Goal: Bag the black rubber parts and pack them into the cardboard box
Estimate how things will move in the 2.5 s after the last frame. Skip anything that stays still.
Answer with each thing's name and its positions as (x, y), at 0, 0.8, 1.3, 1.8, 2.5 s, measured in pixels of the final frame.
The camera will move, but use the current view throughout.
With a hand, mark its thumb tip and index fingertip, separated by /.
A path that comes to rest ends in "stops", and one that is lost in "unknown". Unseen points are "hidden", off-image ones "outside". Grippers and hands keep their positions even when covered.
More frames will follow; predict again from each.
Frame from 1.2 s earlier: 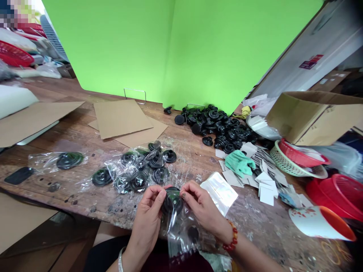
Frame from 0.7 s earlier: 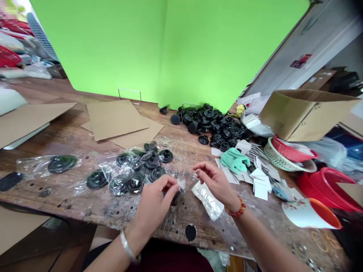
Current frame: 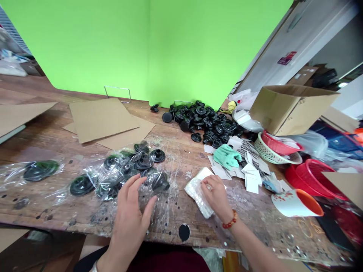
black round rubber part: (158, 156) (158, 156) (158, 156) (157, 156) (156, 187)
clear plastic bag: (203, 185) (154, 235) (155, 235) (160, 212) (161, 211)
left hand: (152, 197)/(146, 179) (164, 209)/(166, 201) (155, 203)/(155, 211) (156, 207)/(155, 209) (155, 206)/(162, 206)
right hand: (202, 182)/(202, 188) (160, 251)/(155, 251) (161, 208)/(167, 217) (164, 157)/(153, 152) (160, 186)/(160, 186)

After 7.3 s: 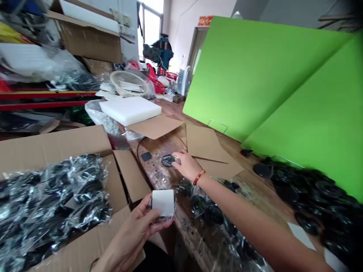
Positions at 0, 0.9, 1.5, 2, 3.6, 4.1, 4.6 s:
black round rubber part: (162, 209) (151, 220) (99, 156) (106, 158) hidden hidden hidden
clear plastic bag: (163, 214) (146, 220) (99, 156) (106, 159) hidden hidden hidden
white square card: (163, 202) (155, 212) hidden hidden hidden hidden hidden
bagged black rubber part: (168, 160) (160, 209) (104, 153) (107, 156) hidden hidden hidden
white square card: (301, 235) (301, 235) (301, 235) (301, 235) (301, 235) (303, 232) (285, 218)
left hand: (165, 207)/(164, 194) (158, 210)/(163, 201) (115, 153)/(102, 157) (117, 155)/(105, 147) unknown
right hand: (173, 164)/(170, 158) (167, 210)/(158, 204) (165, 219)/(155, 213) (191, 240)/(180, 235) outside (312, 242)/(315, 248) (298, 226)/(294, 233)

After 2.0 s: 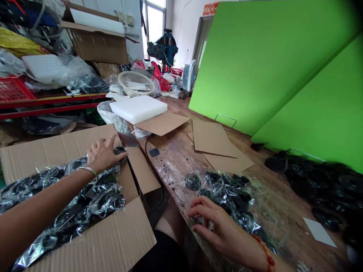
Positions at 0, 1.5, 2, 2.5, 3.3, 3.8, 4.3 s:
black round rubber part: (119, 153) hidden hidden hidden (129, 153) (129, 153) hidden
clear plastic bag: (119, 153) hidden hidden hidden (127, 151) (127, 151) hidden
bagged black rubber part: (120, 151) hidden hidden hidden (130, 152) (130, 152) hidden
white square card: (319, 232) (319, 232) (321, 228) (299, 211) (169, 192) (187, 209) (206, 220)
bagged black rubber part: (192, 181) (192, 181) (192, 181) (192, 181) (187, 177) (196, 202) (215, 220)
right hand: (200, 228)/(189, 223) outside/(242, 271) (334, 238)/(337, 245) (316, 221)/(311, 228) (190, 175)/(188, 176) (201, 210)/(201, 197) (256, 195)/(244, 188)

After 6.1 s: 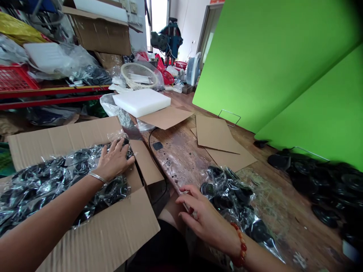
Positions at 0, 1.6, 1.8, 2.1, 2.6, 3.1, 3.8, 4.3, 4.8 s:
bagged black rubber part: (218, 192) (218, 192) (216, 189) (214, 185) (208, 177) (220, 195) (188, 198) (145, 185) (124, 169)
white square card: hidden outside outside outside outside (244, 209) (181, 191) (142, 172) (127, 161)
bagged black rubber part: (226, 200) (226, 200) (226, 200) (226, 200) (226, 200) (216, 196) (199, 188) (155, 182) (132, 171)
right hand: (186, 216)/(175, 208) outside outside outside outside (247, 212)/(247, 205) (204, 192)/(200, 184) (154, 185)/(150, 174) (135, 172)/(131, 167)

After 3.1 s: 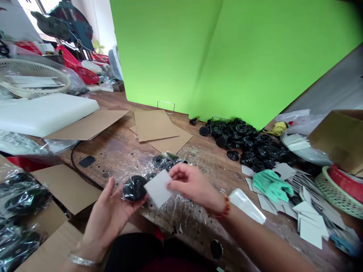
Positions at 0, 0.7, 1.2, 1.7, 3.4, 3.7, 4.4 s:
black round rubber part: (194, 190) (194, 190) (194, 190) (194, 190) (194, 190) (194, 190) (201, 196)
clear plastic bag: (196, 191) (196, 191) (196, 191) (196, 191) (196, 191) (196, 191) (204, 198)
bagged black rubber part: (134, 188) (126, 203) (62, 216) (50, 211) hidden hidden hidden
white square card: (159, 188) (111, 202) (36, 213) (24, 206) hidden hidden hidden
bagged black rubber part: (149, 184) (147, 185) (96, 201) (75, 204) hidden hidden hidden
left hand: (120, 179)/(136, 177) (115, 195)/(121, 188) (52, 213)/(61, 202) (22, 221)/(29, 221) unknown
right hand: (165, 188)/(166, 182) (136, 189)/(129, 184) (70, 216)/(56, 207) (48, 213)/(39, 210) (243, 159)/(239, 161) (254, 174)/(250, 174) (241, 175)/(243, 169)

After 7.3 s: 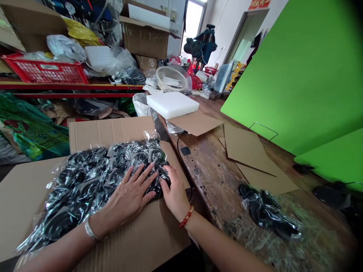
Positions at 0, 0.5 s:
left hand: (155, 192)/(161, 173) (148, 171)/(152, 152)
right hand: (163, 178)/(162, 166) (162, 180)/(169, 159)

